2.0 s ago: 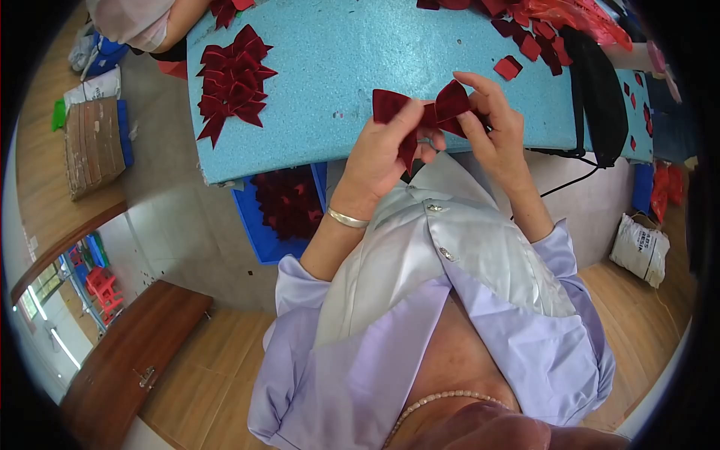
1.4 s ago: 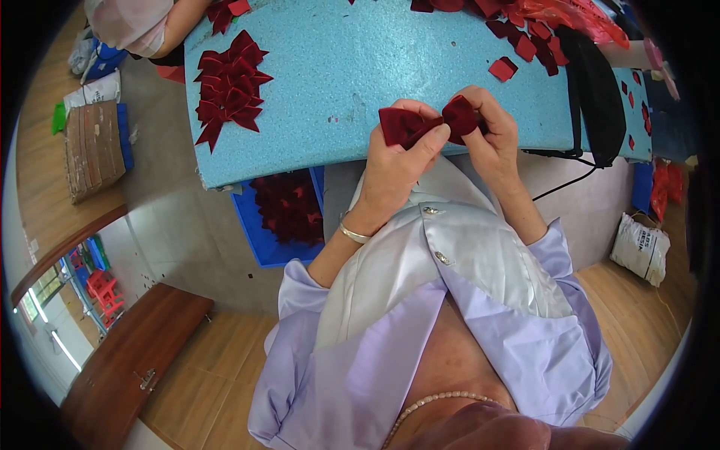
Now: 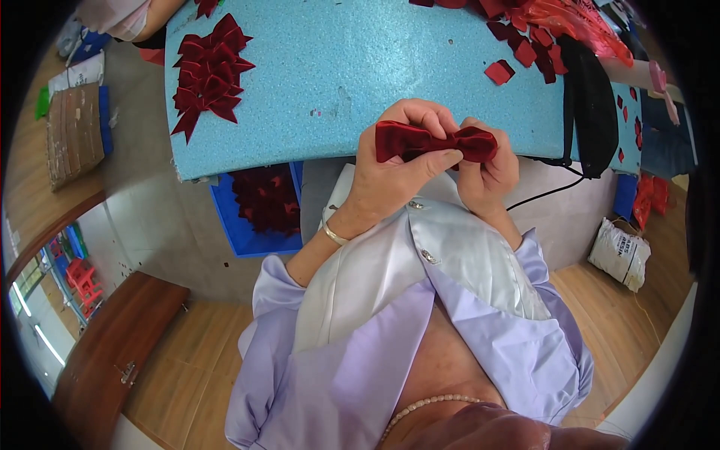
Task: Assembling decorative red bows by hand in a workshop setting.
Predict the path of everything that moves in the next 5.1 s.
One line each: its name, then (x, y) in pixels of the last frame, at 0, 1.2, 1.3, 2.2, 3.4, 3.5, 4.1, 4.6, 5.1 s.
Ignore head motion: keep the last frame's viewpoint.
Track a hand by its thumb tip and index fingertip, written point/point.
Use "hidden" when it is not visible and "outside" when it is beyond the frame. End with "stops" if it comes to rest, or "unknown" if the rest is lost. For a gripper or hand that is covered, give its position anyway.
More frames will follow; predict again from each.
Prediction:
red velvet ribbon bow: (446, 143) (431, 144) (428, 142) (451, 135) (437, 125) (440, 128) (430, 106) (427, 102) (427, 101)
left hand: (459, 162)/(439, 136) (449, 156)/(437, 130) (444, 156)/(432, 131) (472, 147)/(451, 136) (453, 132)/(441, 130) (459, 133)/(447, 127) (420, 121)/(418, 102) (437, 128)/(436, 119) (441, 142)/(444, 119)
right hand: (457, 140)/(467, 129) (464, 150)/(467, 141) (455, 149)/(467, 144) (481, 124)/(471, 127) (476, 122)/(462, 116) (466, 121)/(453, 117) (446, 89)/(440, 88) (461, 112)/(465, 111) (462, 109)/(453, 84)

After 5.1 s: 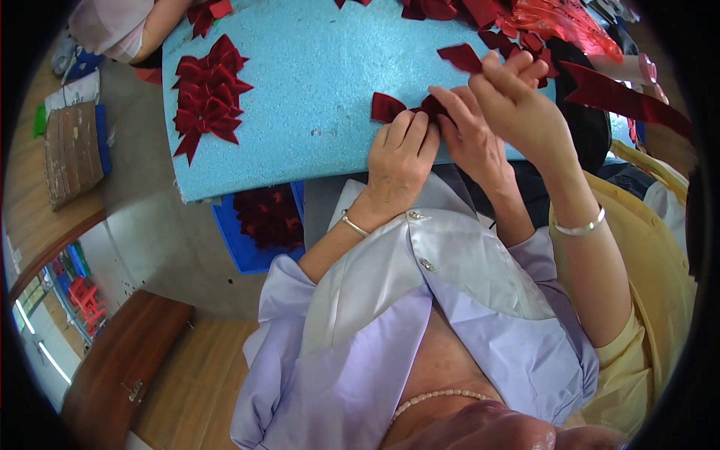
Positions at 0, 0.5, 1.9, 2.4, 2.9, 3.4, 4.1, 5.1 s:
red velvet ribbon bow: (414, 111) (410, 113) (462, 114) (490, 126) (494, 132) (490, 131) (475, 117) (474, 113)
left hand: (430, 150)/(431, 128) (425, 144)/(436, 125) (450, 129)/(455, 115) (466, 133)/(475, 130) (464, 98)/(477, 98) (493, 132)/(492, 108) (479, 88)/(475, 85) (472, 83)/(467, 83)
right hand: (448, 117)/(438, 93) (440, 117)/(439, 96) (505, 111)/(506, 94) (521, 121)/(520, 105) (527, 129)/(525, 120) (527, 128)/(523, 111) (494, 102)/(494, 100) (492, 96)/(489, 80)

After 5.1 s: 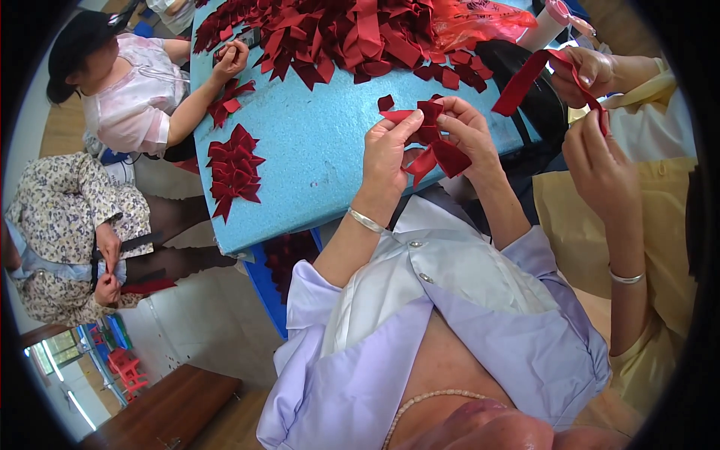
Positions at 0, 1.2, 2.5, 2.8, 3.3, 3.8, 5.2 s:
red velvet ribbon bow: (431, 136) (429, 151) (418, 155) (410, 150) (410, 151) (413, 153) (420, 147)
left hand: (417, 113)/(416, 114) (427, 133)/(429, 125) (414, 134)/(415, 129) (401, 133)/(391, 120) (402, 140)/(386, 122) (405, 138)/(391, 125) (415, 142)/(405, 123)
right hand: (441, 116)/(436, 105) (440, 137)/(438, 122) (439, 155)/(436, 133) (431, 149)/(430, 132) (432, 152)/(428, 130) (434, 154)/(431, 131) (438, 139)/(440, 128)

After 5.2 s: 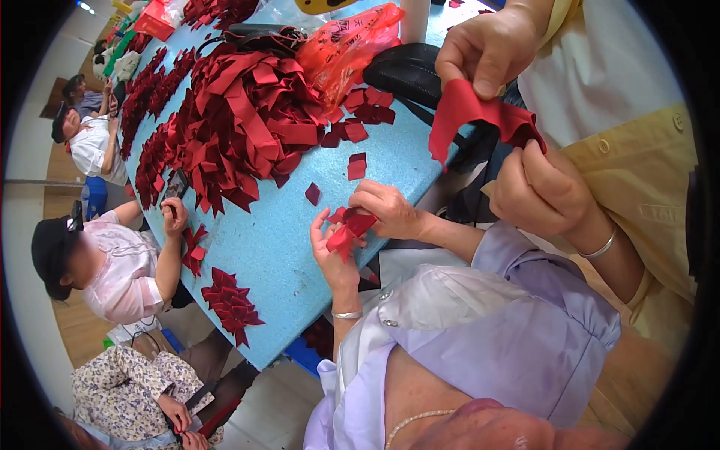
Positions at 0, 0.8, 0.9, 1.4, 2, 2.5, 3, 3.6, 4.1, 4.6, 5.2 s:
red velvet ribbon bow: (349, 228) (349, 230) (349, 230) (350, 229) (347, 231) (348, 230) (347, 229) (351, 227) (350, 227) (368, 220) (373, 219)
left hand: (342, 227)/(328, 210) (341, 226)/(336, 212) (341, 227)/(336, 212) (343, 226)/(338, 212) (342, 226)/(337, 212) (339, 225)/(337, 213) (341, 226)/(338, 212) (342, 225)/(339, 210) (344, 224)/(340, 209) (353, 218)/(338, 199) (366, 222)/(345, 193)
right hand: (361, 213)/(356, 205) (361, 215)/(356, 209) (361, 215)/(356, 209) (360, 212)/(356, 208) (360, 214)/(354, 208) (361, 214)/(354, 208) (361, 215)/(354, 208) (360, 214)/(356, 208) (410, 180)/(407, 156) (365, 203)/(361, 198) (369, 203)/(370, 198)

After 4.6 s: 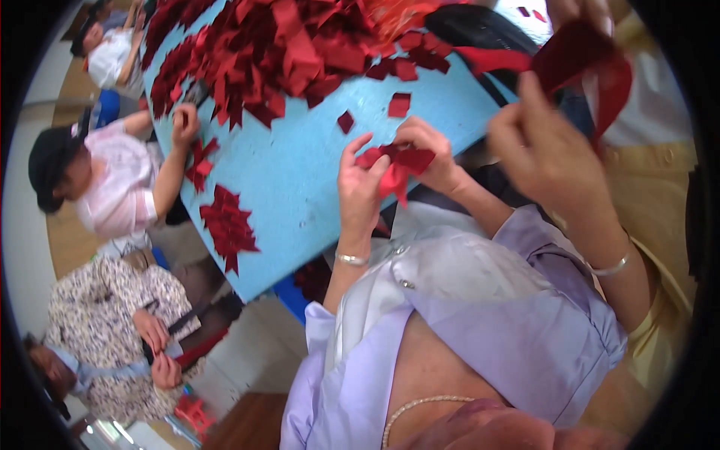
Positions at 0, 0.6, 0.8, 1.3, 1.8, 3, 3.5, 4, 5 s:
red velvet ribbon bow: (397, 164) (406, 161) (406, 162) (398, 160) (375, 134) (359, 110) (342, 106) (330, 108) (352, 133)
left hand: (383, 158)/(370, 136) (399, 163)/(382, 129) (403, 160)/(385, 127) (393, 160)/(372, 127) (374, 142)/(335, 121) (333, 112)/(323, 115) (310, 116)/(303, 121) (298, 124)/(293, 127) (337, 156)/(325, 148)
right hand: (397, 147)/(396, 140) (405, 145)/(409, 138) (407, 145)/(411, 138) (428, 124)/(431, 108) (408, 167)/(391, 126) (403, 128)/(396, 138) (392, 138)/(390, 146) (390, 141)/(389, 147) (367, 133)/(351, 123)

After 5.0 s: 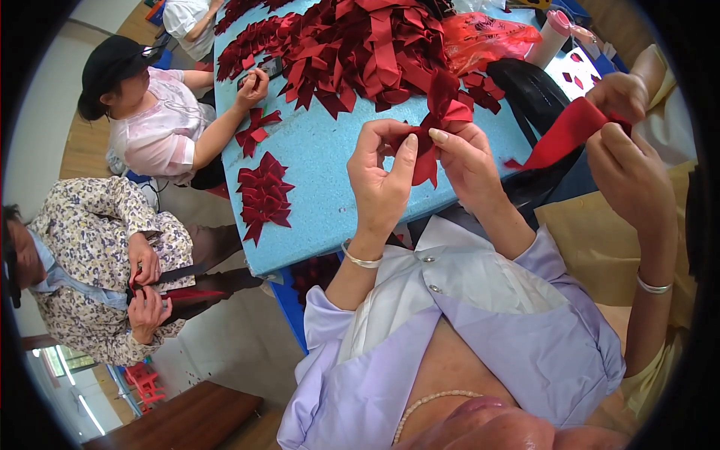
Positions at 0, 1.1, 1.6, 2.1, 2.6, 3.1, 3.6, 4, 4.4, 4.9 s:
red velvet ribbon bow: (430, 127) (430, 138) (429, 142) (429, 143) (435, 153) (434, 141) (432, 142) (440, 140) (433, 135) (434, 139)
left hand: (414, 139)/(405, 130) (424, 161)/(415, 152) (426, 169)/(422, 159) (426, 167)/(419, 156) (430, 176)/(420, 171) (426, 155)/(423, 150) (440, 170)/(437, 164) (433, 168)/(409, 129) (437, 145)/(427, 130) (437, 145)/(428, 135)
right hand: (441, 132)/(428, 121) (442, 137)/(428, 126) (438, 144)/(427, 132) (433, 141)/(429, 151) (444, 139)/(438, 145) (444, 162)/(443, 119) (458, 144)/(445, 127) (468, 140)/(451, 129) (468, 143)/(456, 127) (461, 127)/(458, 123)

